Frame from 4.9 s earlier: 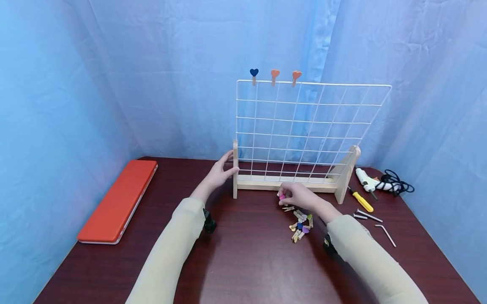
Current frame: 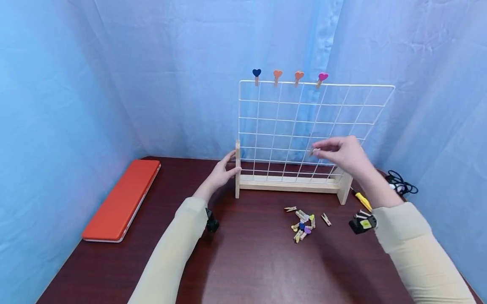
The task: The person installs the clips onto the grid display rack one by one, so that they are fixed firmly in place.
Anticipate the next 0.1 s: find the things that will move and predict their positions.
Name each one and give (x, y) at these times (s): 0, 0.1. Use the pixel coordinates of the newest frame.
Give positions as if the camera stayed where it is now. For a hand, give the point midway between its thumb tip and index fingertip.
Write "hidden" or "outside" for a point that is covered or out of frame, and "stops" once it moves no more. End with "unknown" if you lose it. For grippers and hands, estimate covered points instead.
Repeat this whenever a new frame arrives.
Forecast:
white heart wooden clip: (314, 151) (320, 141)
right hand: (315, 151) (323, 140)

